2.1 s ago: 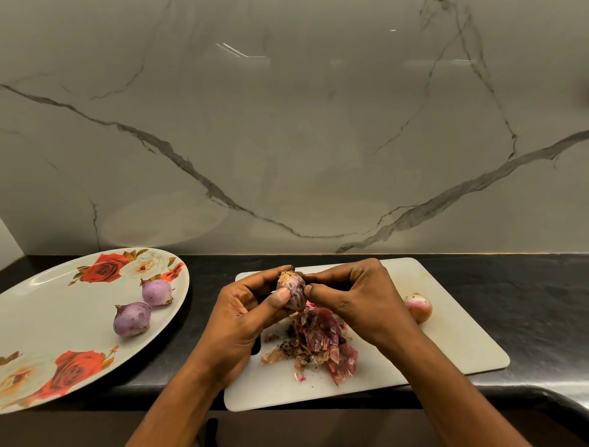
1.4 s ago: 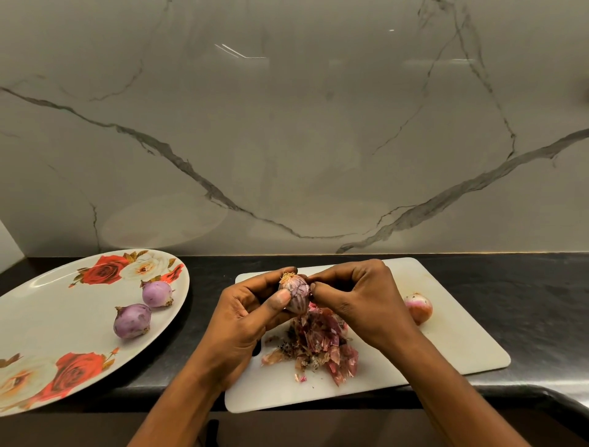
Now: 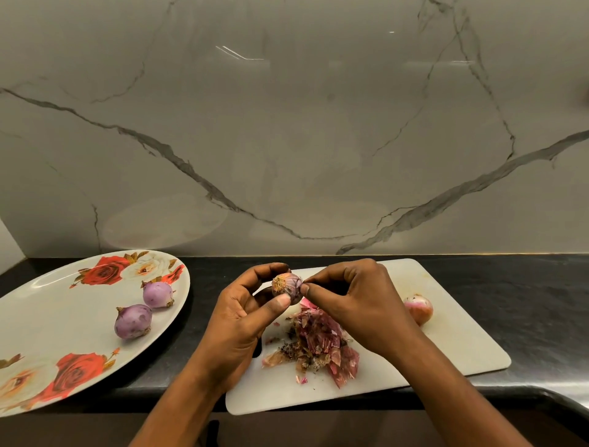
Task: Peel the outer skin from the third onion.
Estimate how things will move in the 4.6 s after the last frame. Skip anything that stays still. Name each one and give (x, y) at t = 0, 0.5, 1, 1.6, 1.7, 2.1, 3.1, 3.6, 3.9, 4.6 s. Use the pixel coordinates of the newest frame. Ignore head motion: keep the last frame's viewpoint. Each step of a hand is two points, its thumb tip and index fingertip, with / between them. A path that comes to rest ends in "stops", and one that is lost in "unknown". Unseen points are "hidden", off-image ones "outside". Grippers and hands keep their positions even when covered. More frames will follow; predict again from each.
small red onion: (287, 288) (286, 286) (288, 290) (295, 296) (294, 295) (293, 296) (293, 294) (289, 291) (290, 289) (297, 295)
left hand: (286, 303)/(284, 269) (274, 290)/(276, 259) (278, 290)/(281, 267) (282, 290)/(294, 272) (282, 290)/(293, 271) (281, 290)/(293, 273) (279, 290)/(291, 270) (280, 292)/(287, 268) (282, 288)/(284, 266) (293, 307)/(296, 279)
right hand: (305, 286)/(302, 282) (320, 284)/(318, 285) (320, 286)/(309, 283) (312, 293)/(306, 284) (310, 292)/(305, 284) (310, 293)/(305, 285) (314, 291)/(307, 284) (310, 286)/(306, 283) (322, 291)/(317, 278) (309, 295)/(305, 280)

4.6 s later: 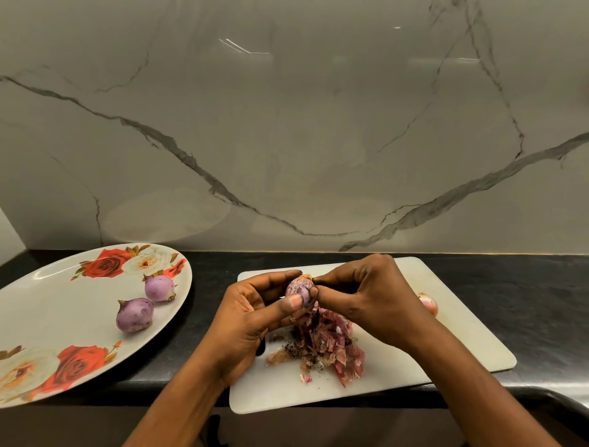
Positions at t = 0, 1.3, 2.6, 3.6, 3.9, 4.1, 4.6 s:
small red onion: (301, 291) (294, 285) (295, 286) (293, 280) (299, 275) (305, 278) (300, 284)
left hand: (296, 304)/(299, 275) (291, 296)/(289, 269) (291, 298)/(292, 268) (288, 282)/(289, 257) (295, 284)/(299, 259) (301, 286)/(302, 260) (298, 301)/(295, 267)
right hand: (313, 291)/(308, 276) (308, 294)/(306, 273) (311, 284)/(310, 279) (311, 284)/(311, 270) (309, 286)/(308, 267) (320, 280)/(316, 267) (320, 287)/(314, 270)

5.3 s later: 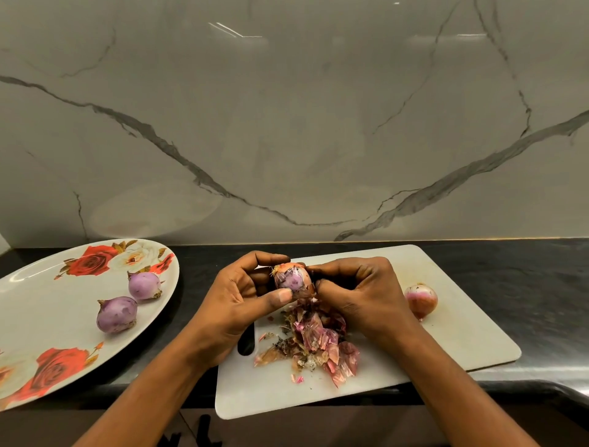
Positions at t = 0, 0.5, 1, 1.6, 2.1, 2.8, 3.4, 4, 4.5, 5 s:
left hand: (287, 297)/(286, 261) (287, 297)/(287, 262) (288, 292)/(287, 260) (287, 292)/(288, 259) (279, 288)/(282, 255) (284, 290)/(291, 255) (286, 291)/(292, 256) (283, 290)/(286, 254) stops

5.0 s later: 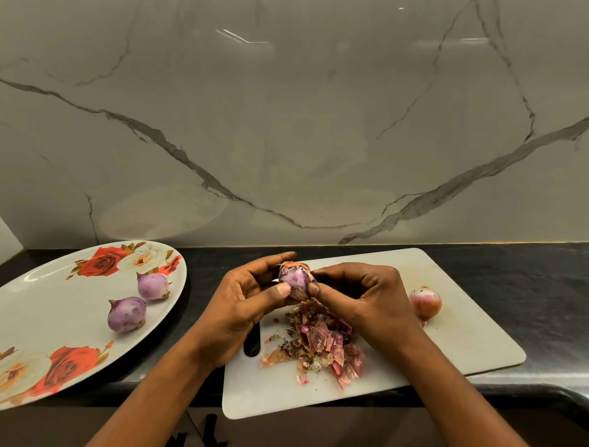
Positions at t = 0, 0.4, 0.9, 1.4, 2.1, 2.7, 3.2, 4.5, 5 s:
left hand: (285, 292)/(292, 257) (287, 291)/(290, 255) (290, 294)/(292, 257) (287, 295)/(293, 260) (286, 292)/(294, 258) (289, 286)/(291, 253) (292, 296)/(282, 244) (285, 291)/(292, 259) (285, 289)/(287, 260)
right hand: (316, 289)/(313, 270) (318, 288)/(315, 267) (315, 287)/(310, 278) (314, 291)/(310, 269) (316, 289)/(312, 261) (324, 279)/(321, 262) (312, 277)/(308, 264) (329, 282)/(318, 272) (299, 289)/(299, 260)

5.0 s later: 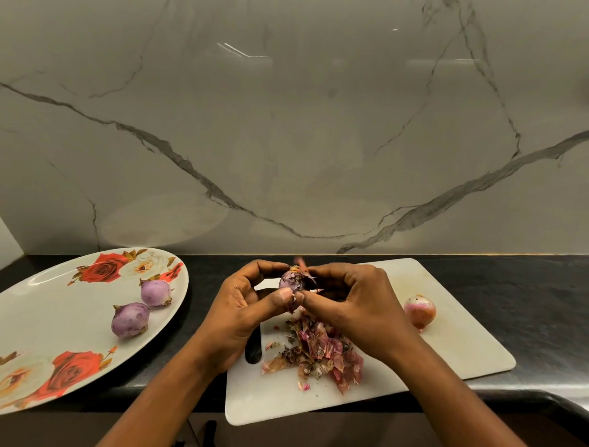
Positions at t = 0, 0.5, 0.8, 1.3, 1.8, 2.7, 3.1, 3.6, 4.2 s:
left hand: (287, 296)/(288, 268) (285, 293)/(292, 271) (279, 283)/(291, 262) (288, 294)/(295, 271) (284, 293)/(295, 273) (281, 288)/(294, 269) (281, 288)/(294, 267) (278, 284)/(290, 264) (280, 283)/(291, 260)
right hand: (300, 296)/(300, 268) (317, 288)/(310, 272) (334, 287)/(324, 274) (304, 295)/(300, 264) (319, 285)/(311, 268) (319, 291)/(312, 270) (311, 284)/(308, 269) (308, 287)/(306, 270) (312, 287)/(311, 266)

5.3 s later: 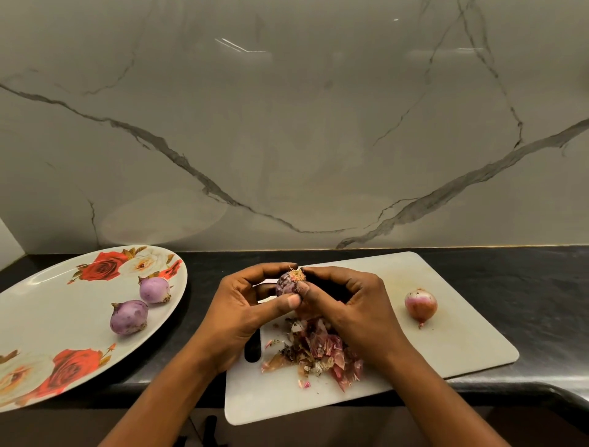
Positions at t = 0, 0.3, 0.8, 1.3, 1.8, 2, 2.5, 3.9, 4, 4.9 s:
left hand: (291, 303)/(291, 268) (291, 302)/(292, 269) (289, 301)/(291, 269) (286, 293)/(295, 269) (287, 294)/(295, 269) (285, 291)/(295, 267) (285, 290)/(297, 269) (284, 297)/(282, 267) (284, 299)/(280, 269) (282, 283)/(290, 266)

